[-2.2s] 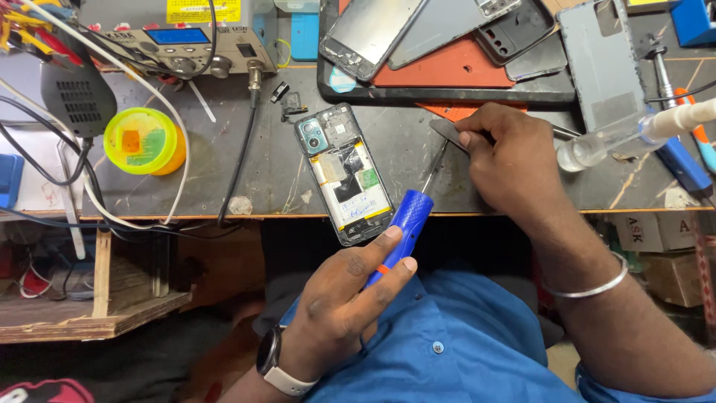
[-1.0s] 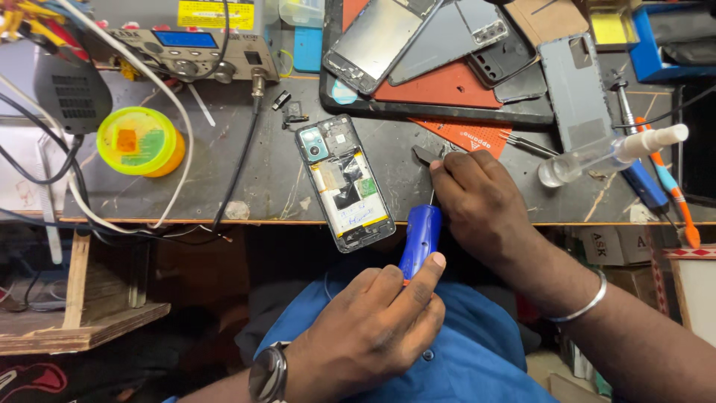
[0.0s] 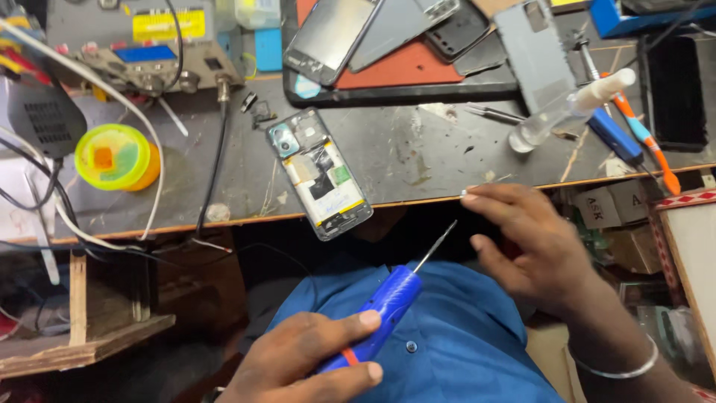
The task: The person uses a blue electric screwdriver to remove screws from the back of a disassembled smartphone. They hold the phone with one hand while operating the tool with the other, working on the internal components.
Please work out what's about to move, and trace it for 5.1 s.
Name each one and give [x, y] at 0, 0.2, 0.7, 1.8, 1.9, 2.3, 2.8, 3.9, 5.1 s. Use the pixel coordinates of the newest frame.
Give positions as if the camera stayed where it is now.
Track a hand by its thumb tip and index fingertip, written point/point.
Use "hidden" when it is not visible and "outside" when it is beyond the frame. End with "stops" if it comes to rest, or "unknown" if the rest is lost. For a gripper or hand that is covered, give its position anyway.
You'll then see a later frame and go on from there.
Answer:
blue electric screwdriver: [380, 311] [381, 323] [342, 366] outside outside [428, 364] outside [495, 234] [461, 256]
opened smartphone with teal camera module: [319, 174] [319, 174] [319, 174] [319, 174] [319, 174] [319, 174] [319, 174] [325, 171] [333, 200]
left hand: [354, 391]/[363, 371] [355, 401]/[366, 380] outside/[368, 359] outside outside outside outside [379, 204]/[285, 140] [337, 231]/[316, 197]
right hand: [476, 239]/[469, 202] [457, 251]/[444, 231] [434, 303]/[424, 289] [440, 319]/[433, 316] [435, 329]/[428, 323] [450, 343]/[445, 330] [470, 257]/[467, 249] [511, 217]/[469, 205] [462, 224]/[438, 234]

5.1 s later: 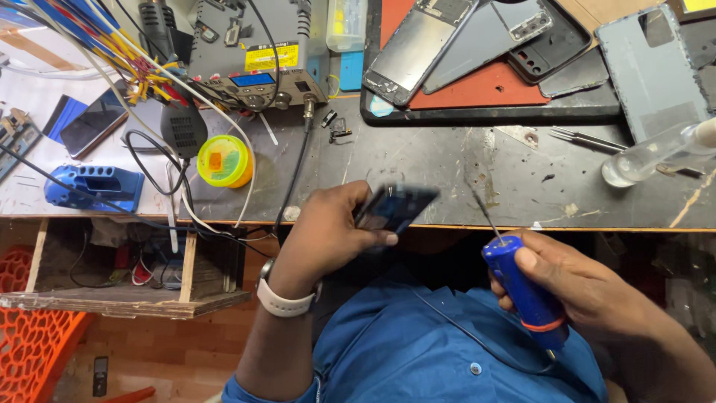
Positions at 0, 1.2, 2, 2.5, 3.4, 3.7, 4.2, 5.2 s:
blue electric screwdriver: [524, 289] [508, 217] [536, 220] [466, 225] [448, 235] [458, 236] [544, 260] [486, 266]
opened smartphone with teal camera module: [394, 210] [385, 181] [377, 182] [405, 227] [392, 192] [410, 207] [390, 205] [384, 202]
left hand: [390, 242]/[375, 207] [386, 163]/[388, 135] [377, 169]/[378, 140] [386, 195]/[427, 184] [360, 177]/[381, 157] [386, 180]/[419, 153] [389, 189]/[402, 163] [386, 193]/[398, 162]
right hand: [528, 254]/[501, 260] [482, 236]/[514, 190] [538, 184]/[528, 182] [452, 231]/[464, 181] [462, 263]/[475, 257] [499, 241]/[474, 203] [518, 269]/[533, 217] [467, 280]/[489, 237]

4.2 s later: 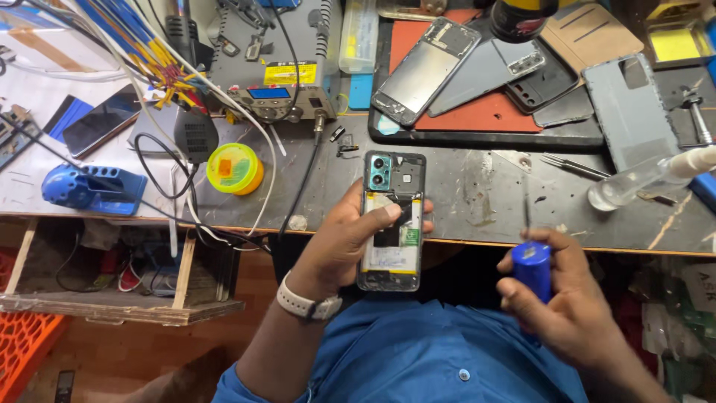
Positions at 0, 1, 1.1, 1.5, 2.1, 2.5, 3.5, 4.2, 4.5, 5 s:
blue electric screwdriver: [533, 280] [478, 283] [479, 282] [476, 285] [471, 281] [469, 281] [464, 284] [458, 281] [455, 280] [449, 279]
left hand: [393, 205]/[405, 182] [389, 209]/[400, 181] [388, 209]/[401, 181] [388, 208]/[400, 180] [389, 206]/[402, 181] [387, 206]/[400, 182] [385, 209]/[393, 184] [388, 214]/[391, 187] stops
right hand: [508, 287]/[523, 239] [461, 296]/[482, 256] [462, 294]/[482, 257] [459, 297]/[477, 257] [456, 295]/[474, 258] [451, 295]/[472, 259] [449, 299]/[467, 262] [441, 294]/[459, 259] [440, 293]/[455, 254] [435, 292]/[450, 254]

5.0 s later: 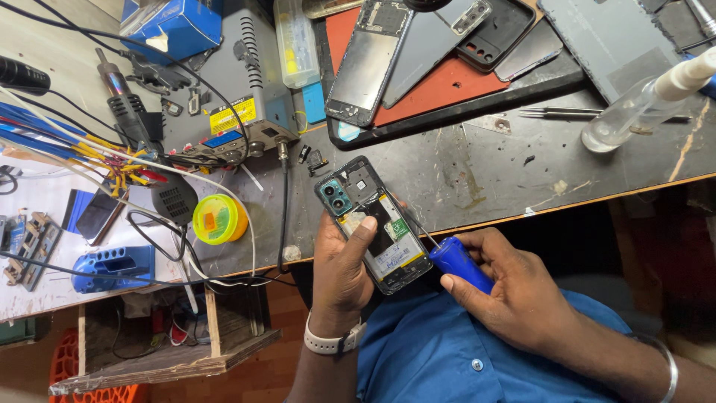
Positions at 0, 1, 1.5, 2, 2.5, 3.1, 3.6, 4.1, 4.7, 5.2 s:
blue electric screwdriver: [461, 265] [455, 265] [453, 266] [493, 266] [577, 214] [577, 183] [575, 178] [583, 177] [576, 179] [569, 206]
opened smartphone with teal camera module: [373, 225] [374, 228] [374, 228] [373, 225] [373, 222] [362, 215] [364, 204] [370, 207] stops
left hand: [373, 218]/[366, 191] [372, 220]/[366, 193] [368, 219]/[367, 193] [368, 215]/[363, 190] [367, 214]/[365, 185] [358, 204]/[364, 179] [357, 190]/[362, 159] [361, 189]/[366, 163] stops
right hand: [448, 283]/[456, 237] [443, 282]/[450, 241] [438, 281]/[448, 242] [496, 271]/[489, 204] [566, 194]/[542, 128] [531, 213]/[531, 158] [503, 206]/[532, 154] [504, 201]/[516, 158] [500, 202]/[513, 159] [490, 212]/[511, 167]

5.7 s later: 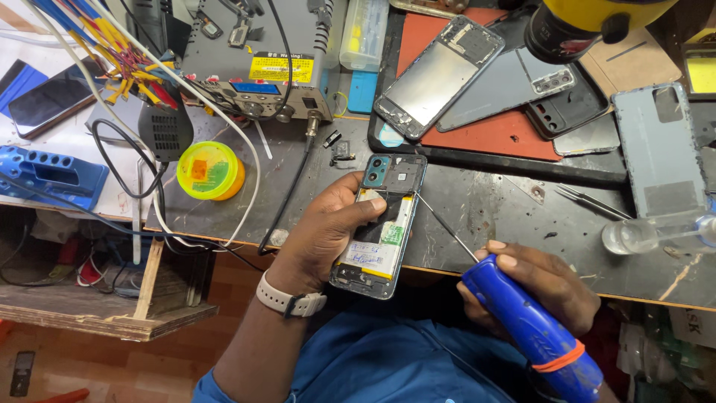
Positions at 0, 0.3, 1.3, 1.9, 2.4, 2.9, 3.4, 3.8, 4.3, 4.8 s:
blue electric screwdriver: [526, 322] [521, 321] [513, 321] [504, 325] [504, 328] [504, 328] [500, 328] [497, 326] [490, 326] [488, 326]
right hand: [500, 290]/[477, 265] [493, 299]/[500, 266] [463, 273]/[500, 257] [453, 274]/[490, 256] [447, 280]/[489, 263] [448, 281]/[490, 264] [446, 277]/[486, 262] [442, 283]/[483, 263] [440, 287]/[476, 262] [439, 289]/[475, 265]

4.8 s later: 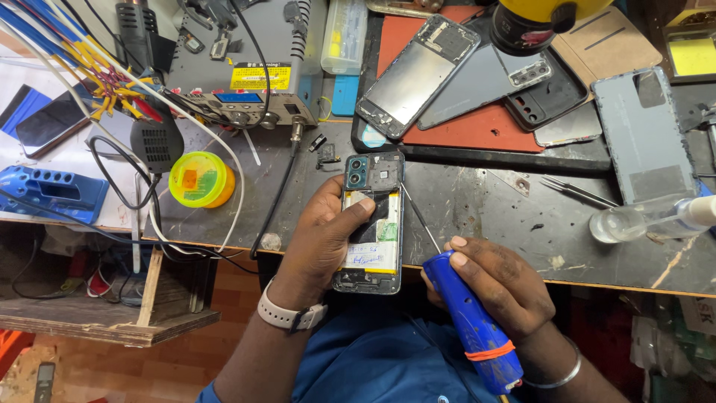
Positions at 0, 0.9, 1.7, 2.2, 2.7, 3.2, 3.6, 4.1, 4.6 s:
blue electric screwdriver: [471, 318] [473, 317] [541, 305] [523, 319] [501, 324] [494, 327] [488, 324] [486, 321] [483, 319]
right hand: [424, 284]/[455, 257] [427, 280]/[458, 256] [483, 269]/[522, 227] [457, 292]/[478, 249] [438, 287]/[470, 256] [434, 283]/[468, 257] [433, 279]/[465, 254] [428, 277]/[461, 249] [430, 275]/[463, 247]

